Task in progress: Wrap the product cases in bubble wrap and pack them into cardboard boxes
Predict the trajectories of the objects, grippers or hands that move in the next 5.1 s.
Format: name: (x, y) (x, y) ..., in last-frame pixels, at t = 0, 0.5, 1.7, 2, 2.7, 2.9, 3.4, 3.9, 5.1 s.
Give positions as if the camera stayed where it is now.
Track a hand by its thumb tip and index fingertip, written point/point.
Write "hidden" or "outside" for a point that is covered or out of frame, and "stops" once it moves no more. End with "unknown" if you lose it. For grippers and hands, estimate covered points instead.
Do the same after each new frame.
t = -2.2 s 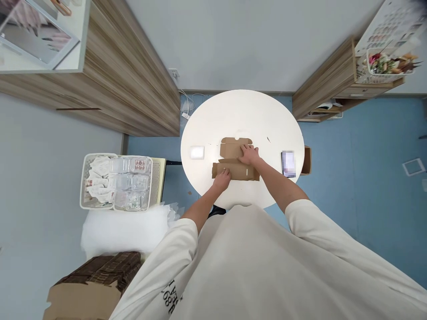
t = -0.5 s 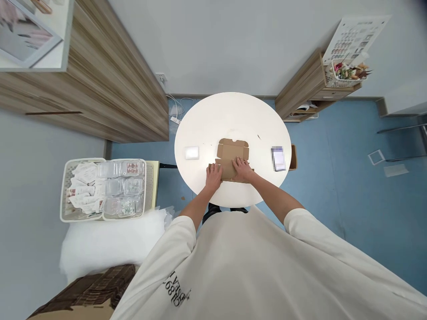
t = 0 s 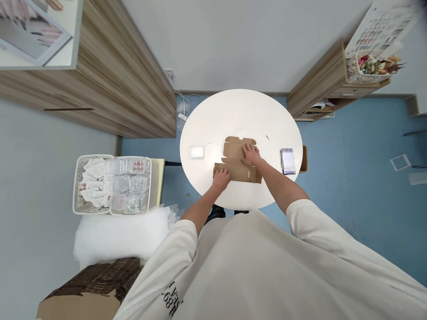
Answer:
left hand: (229, 180)/(230, 175) (230, 176)/(231, 171) (222, 173)/(226, 166) (224, 173)/(227, 164) (233, 172)/(230, 167) (231, 170)/(227, 168) (230, 168)/(227, 170) (230, 168)/(226, 171) (234, 180)/(235, 163)
right hand: (240, 159)/(243, 146) (238, 171)/(241, 153) (242, 180)/(241, 155) (241, 181)/(241, 155) (241, 182)/(242, 156) (242, 183)/(241, 156) (240, 183)/(241, 157) (240, 183)/(241, 157) (240, 183)/(238, 158)

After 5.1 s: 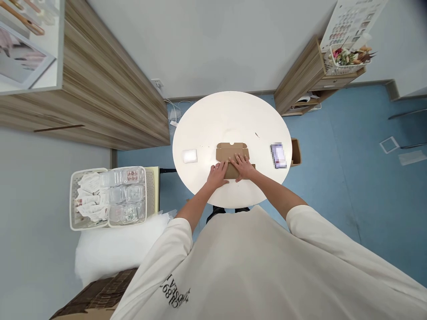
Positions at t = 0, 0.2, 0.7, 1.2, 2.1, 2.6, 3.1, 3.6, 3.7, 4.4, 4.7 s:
bubble-wrapped product case: (190, 156) (190, 156) (190, 156) (190, 156) (190, 156) (190, 156) (190, 156) (190, 156) (191, 155) (229, 170) (235, 173)
left hand: (228, 179)/(227, 163) (227, 182)/(227, 163) (223, 180)/(227, 164) (224, 181)/(227, 165) (224, 182)/(227, 165) (224, 182)/(227, 165) (224, 176)/(222, 164) (191, 158)/(184, 158) (192, 158)/(185, 159) (226, 171)/(225, 168) (230, 173)/(230, 169)
right hand: (235, 182)/(230, 158) (236, 182)/(232, 159) (252, 176)/(253, 163) (248, 172)/(245, 165) (244, 170)/(245, 172) (242, 173)/(244, 167) (240, 180)/(237, 164) stops

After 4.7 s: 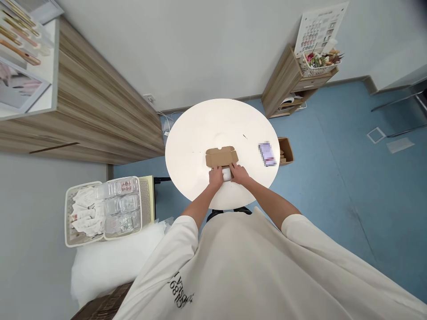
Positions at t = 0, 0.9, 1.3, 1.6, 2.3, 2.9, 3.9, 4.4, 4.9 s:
brown cardboard mailer box: (223, 163) (223, 164) (223, 167) (223, 169) (223, 172) (223, 175) (223, 169) (222, 163) (222, 162)
left hand: (221, 174)/(222, 171) (205, 157)/(209, 160) (206, 160)/(212, 163) (201, 157)/(212, 162) (210, 171)/(211, 169) (215, 181)/(209, 173) (217, 177)/(209, 167) (210, 166)/(210, 160) (210, 164)/(212, 160)
right hand: (232, 181)/(228, 166) (236, 154)/(233, 155) (241, 152)/(232, 157) (241, 151)/(232, 156) (236, 167)/(233, 166) (236, 177)/(233, 170) (232, 175)/(234, 163) (233, 162)/(232, 158) (234, 160)/(232, 157)

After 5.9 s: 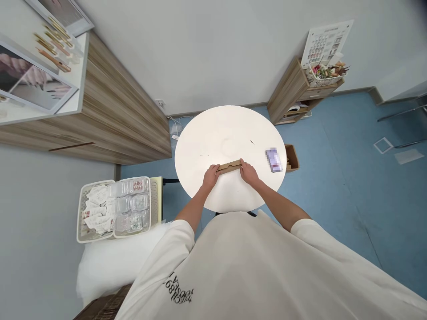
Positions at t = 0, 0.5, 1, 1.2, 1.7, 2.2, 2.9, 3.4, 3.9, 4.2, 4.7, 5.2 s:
brown cardboard mailer box: (230, 166) (230, 168) (228, 176) (229, 177) (233, 179) (254, 172) (311, 165) (314, 166) hidden hidden hidden hidden
left hand: (220, 171)/(221, 165) (221, 179)/(219, 165) (220, 191)/(221, 179) (220, 195)/(221, 181) (227, 193)/(227, 181) (248, 188)/(249, 176) (305, 180)/(306, 168) (304, 175)/(303, 165) (293, 177)/(293, 167) (278, 181)/(277, 170) (237, 207)/(234, 195) (209, 224)/(202, 213)
right hand: (242, 168)/(241, 159) (239, 175)/(240, 161) (238, 187)/(237, 175) (237, 189)/(237, 176) (239, 192)/(243, 180) (262, 186)/(266, 174) (319, 176)/(323, 167) (318, 175)/(315, 168) (304, 174)/(300, 168) (290, 176)/(286, 169) (247, 198)/(243, 190) (219, 210)/(214, 203)

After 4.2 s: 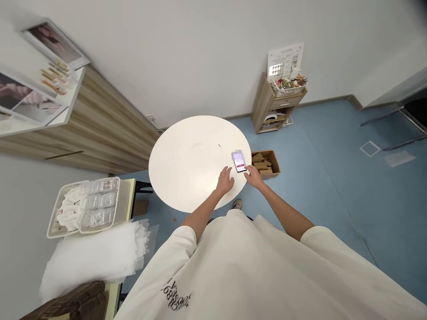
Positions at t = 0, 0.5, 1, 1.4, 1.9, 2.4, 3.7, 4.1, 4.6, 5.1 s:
clear plastic product case: (98, 219) (98, 219) (98, 219) (98, 219) (98, 219) (98, 222) (106, 196) (162, 178) (200, 176) (202, 176)
left hand: (232, 178)/(232, 168) (191, 203)/(189, 191) (161, 219)/(157, 208) (161, 233)/(156, 224) (136, 240)/(130, 231) (85, 235)/(81, 225) (110, 203)/(99, 195) (160, 187)/(157, 176) (200, 185)/(198, 176) (199, 183)/(198, 176)
right hand: (245, 173)/(243, 168) (203, 195)/(202, 188) (173, 206)/(171, 200) (171, 217)/(168, 213) (149, 221)/(144, 218) (103, 222)/(99, 219) (106, 199)/(111, 197) (167, 179)/(170, 177) (206, 176)/(205, 174) (210, 177)/(209, 174)

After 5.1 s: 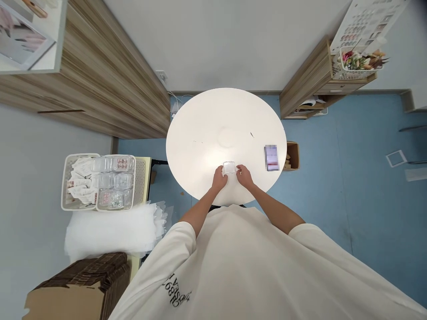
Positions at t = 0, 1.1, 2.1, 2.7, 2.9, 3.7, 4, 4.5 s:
clear plastic product case: (229, 168) (229, 165) (229, 164) (231, 163) (235, 162) stops
left hand: (225, 176)/(225, 167) (225, 163)/(224, 162) (225, 171)/(223, 162) (228, 173)/(227, 164) (232, 173)/(231, 164) (198, 170)/(198, 163) (162, 181)/(162, 174) (87, 203)/(86, 197)
right hand: (238, 172)/(236, 167) (235, 164)/(231, 164) (237, 159)/(233, 160) (239, 167)/(238, 160) (242, 168)/(241, 161) (210, 163)/(205, 159) (169, 175)/(163, 172) (104, 193)/(99, 193)

